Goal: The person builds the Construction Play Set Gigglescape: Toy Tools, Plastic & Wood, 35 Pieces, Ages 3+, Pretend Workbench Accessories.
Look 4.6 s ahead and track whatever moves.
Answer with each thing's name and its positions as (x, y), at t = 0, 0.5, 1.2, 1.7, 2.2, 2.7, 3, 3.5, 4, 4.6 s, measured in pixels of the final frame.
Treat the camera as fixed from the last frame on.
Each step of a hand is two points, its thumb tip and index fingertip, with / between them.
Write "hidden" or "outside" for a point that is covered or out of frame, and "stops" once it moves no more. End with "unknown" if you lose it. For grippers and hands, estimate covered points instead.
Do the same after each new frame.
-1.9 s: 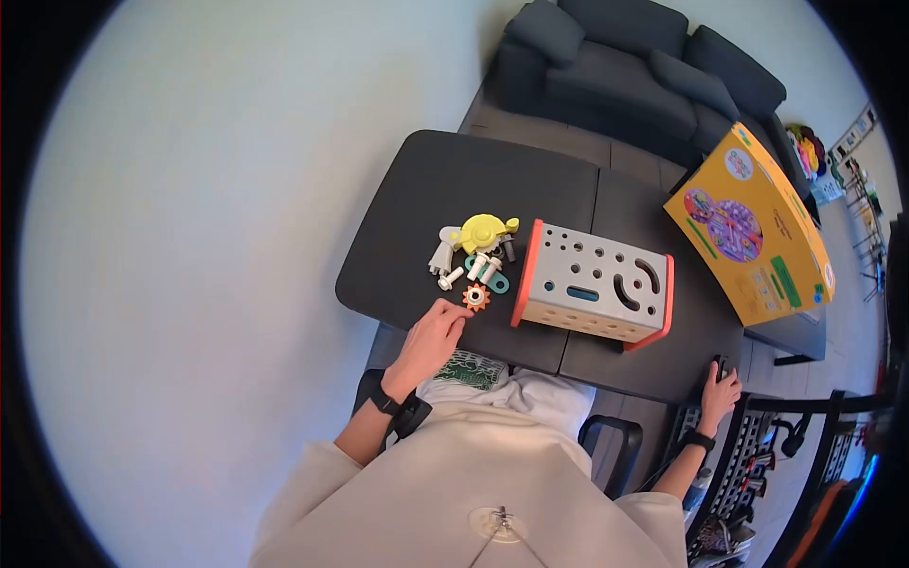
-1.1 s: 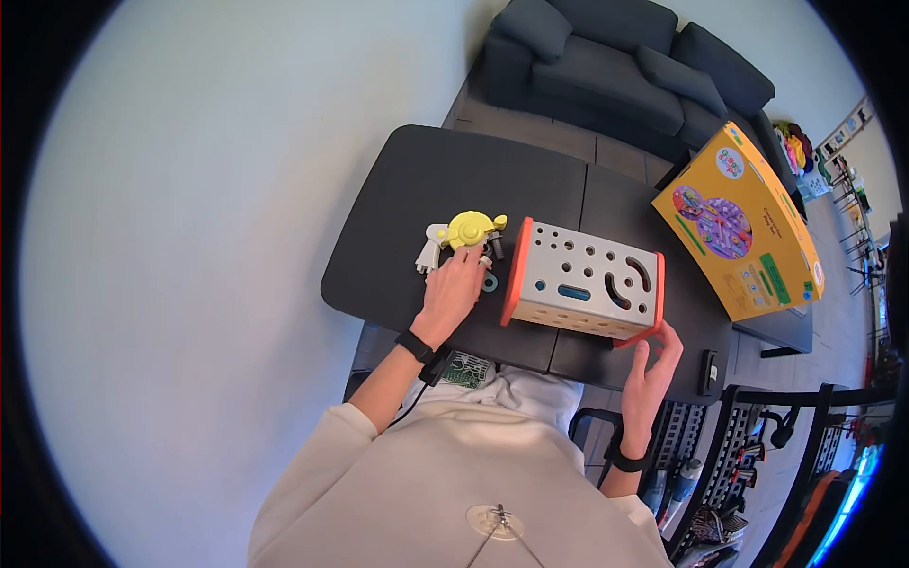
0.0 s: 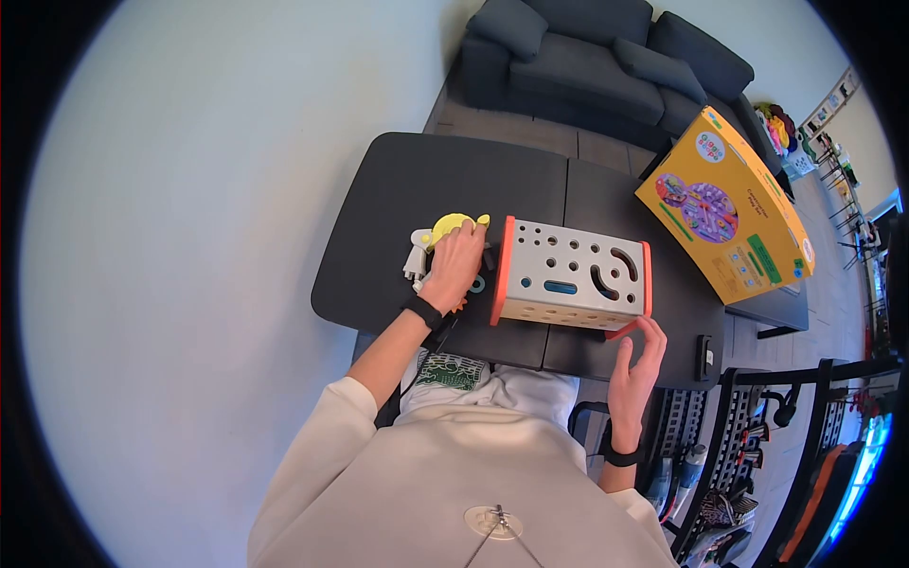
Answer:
gray toy bolt: (489, 257) (492, 259) (534, 358) (586, 339) (589, 332) (594, 326) (595, 321) (614, 281) (621, 273) (624, 282)
left hand: (471, 248)/(474, 240) (486, 256)/(481, 249) (519, 371)/(523, 360) (500, 352)/(501, 328) (502, 347)/(485, 307) (500, 335)/(481, 299) (501, 325)/(483, 296) (501, 308)/(500, 270) (504, 304)/(505, 262) (535, 327)/(515, 267)
right hand: (627, 341)/(640, 320) (631, 346)/(636, 326) (522, 370)/(530, 341) (579, 352)/(581, 335) (584, 347)/(598, 331) (595, 341)/(633, 322) (594, 330)/(655, 308) (617, 300)/(673, 273) (618, 316)/(628, 267) (627, 304)/(639, 274)

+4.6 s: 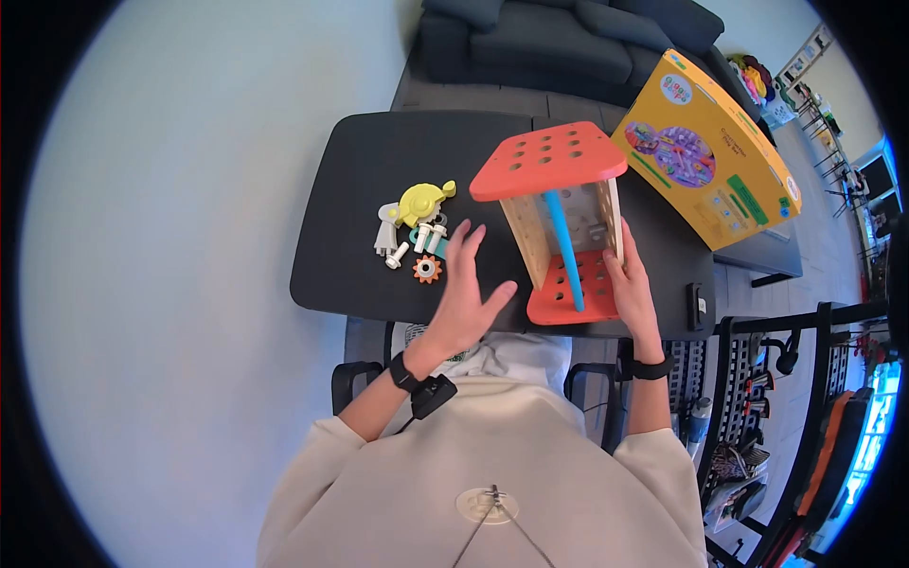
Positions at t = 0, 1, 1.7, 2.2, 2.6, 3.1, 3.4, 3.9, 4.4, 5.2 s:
wooden toy toolbox with red ends: (560, 220) (531, 247) (527, 245) (525, 244) (524, 247) (523, 246) (521, 245) stops
gray toy bolt: (599, 231) (555, 277) (549, 275) (548, 276) (546, 277) (545, 276) (542, 276) stops
gray toy nut: (440, 219) (440, 219) hidden hidden (460, 219) (518, 262) (526, 272) stops
left hand: (508, 286)/(479, 226) (495, 278)/(488, 238) (450, 231)/(442, 222) (457, 237)/(458, 227) (460, 224)/(461, 209) (515, 268)/(516, 254) (510, 277)/(504, 266) (520, 276)/(514, 263) (524, 277)/(521, 261) (512, 280)/(521, 262)
right hand: (605, 254)/(615, 223) (566, 291)/(561, 279) (564, 289)/(555, 281) (566, 286)/(561, 273) (575, 281)/(563, 275) (566, 279)/(560, 272) (561, 279)/(556, 272) (556, 282)/(552, 275) stops

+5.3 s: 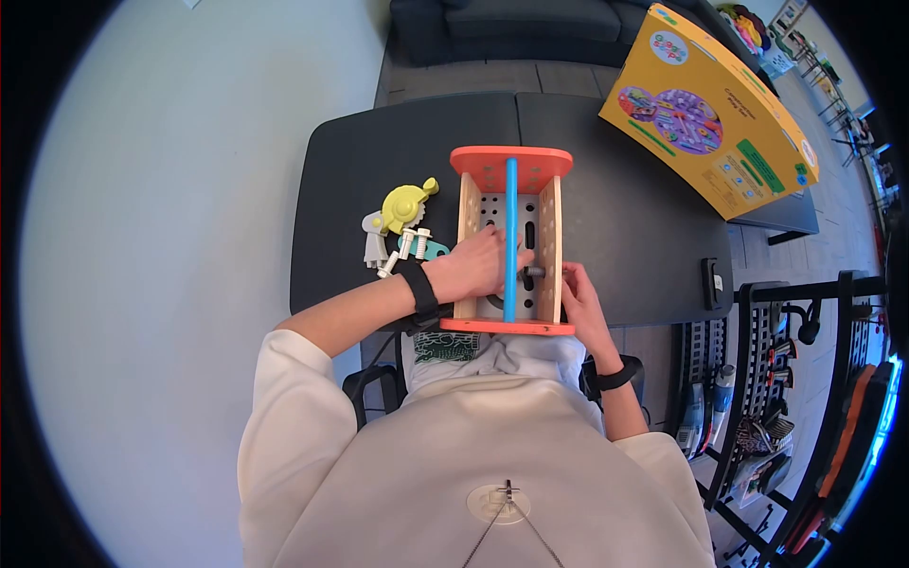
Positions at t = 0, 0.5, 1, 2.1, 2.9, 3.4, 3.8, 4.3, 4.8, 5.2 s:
left hand: (509, 276)/(518, 258) (527, 281)/(530, 257) stops

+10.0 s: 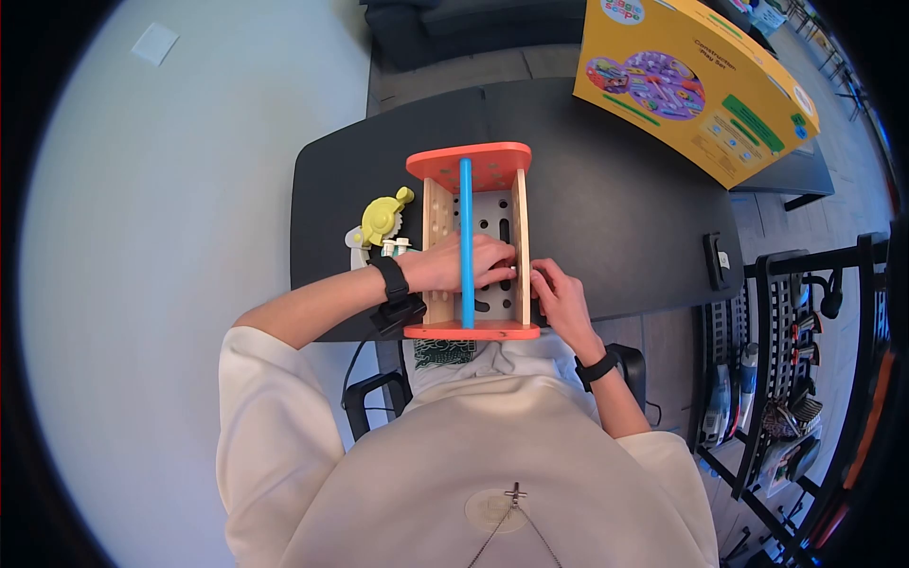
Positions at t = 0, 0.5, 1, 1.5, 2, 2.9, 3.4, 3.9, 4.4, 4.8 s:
wooden toy toolbox with red ends: (474, 243) (479, 243) (486, 240) (505, 239) (531, 191) (494, 205) stops
gray toy bolt: hidden (508, 270) (509, 271) (529, 270) (567, 226) (509, 257) stops
gray toy nut: (514, 267) (515, 270) (518, 270) (542, 268) hidden hidden hidden hidden hidden hidden
white toy peg: hidden hidden hidden (375, 259) (375, 259) (375, 259) (381, 268) (453, 322) stops
orange toy gear: hidden hidden hidden (391, 290) (391, 290) (391, 290) (391, 290) (391, 290) (398, 289) (413, 302)
left hand: (513, 274)/(504, 266) (457, 254)/(464, 234) (441, 256)/(438, 243) (445, 251)/(442, 215) (388, 273)/(405, 256) (388, 268)/(375, 252) (381, 281)/(358, 262) (420, 319)/(409, 297) (404, 304)/(390, 281) (424, 314)/(408, 291)
right hand: (530, 273)/(530, 270) (532, 271)/(529, 270) (527, 266)/(526, 266) (526, 282)/(541, 237) (557, 257)/(581, 183) (522, 281)/(517, 241) (489, 318)/(481, 304) (460, 322)/(457, 316) stops

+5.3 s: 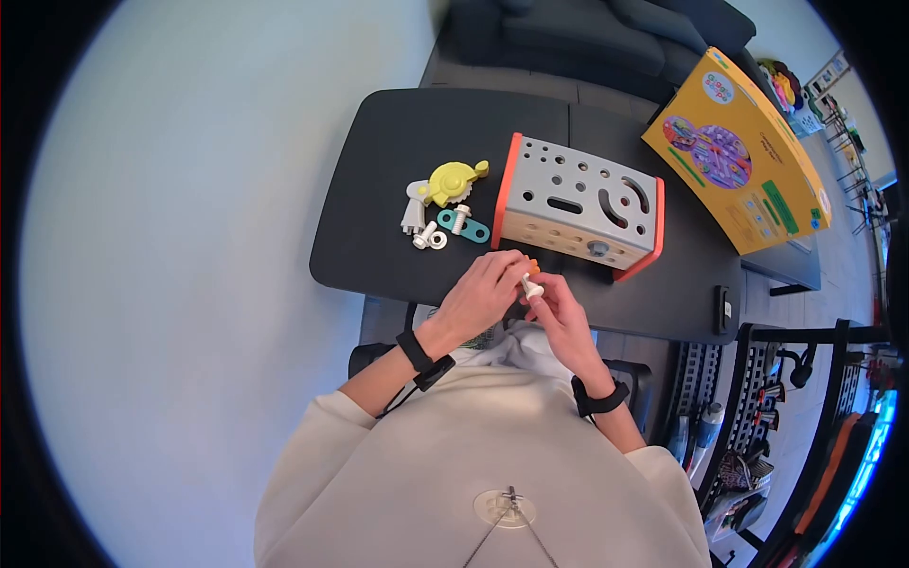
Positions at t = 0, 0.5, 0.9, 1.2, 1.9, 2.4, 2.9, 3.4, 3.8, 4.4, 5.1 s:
wooden toy toolbox with red ends: (578, 206) (578, 206) (578, 206) (579, 203) (580, 202) (582, 201) (581, 202) (581, 202) (582, 200) (583, 198) (580, 170)
gray toy bolt: (598, 248) (598, 248) (598, 248) (598, 248) (598, 248) (598, 248) (598, 248) (598, 248) (598, 248) (619, 235) (643, 221)
white toy peg: (531, 287) (547, 253) (554, 247) (553, 243) (556, 240) (553, 246) (553, 248) (554, 245) (555, 242) (554, 241) (624, 196)
orange toy gear: (530, 268) (552, 258) (561, 255) (562, 252) (561, 247) (556, 240) (557, 243) (556, 239) (557, 236) (555, 235) (616, 190)
left hand: (514, 289)/(526, 264) (534, 280)/(551, 266) (542, 273)/(558, 263) (543, 272)/(559, 262) (543, 267)/(556, 254) (546, 250)/(544, 227) (547, 255)/(538, 239) (549, 251)/(541, 236) (548, 246)/(537, 235) (532, 224)/(524, 188) (501, 184)/(490, 129)
right hand: (532, 298)/(531, 280) (545, 287)/(555, 273) (558, 275)/(576, 253) (559, 271)/(597, 231) (557, 258)/(608, 203) (557, 256)/(605, 204) (558, 256)/(605, 206) (558, 253)/(605, 206) (557, 251)/(605, 208) (584, 253)/(588, 209) (609, 235)/(652, 177)

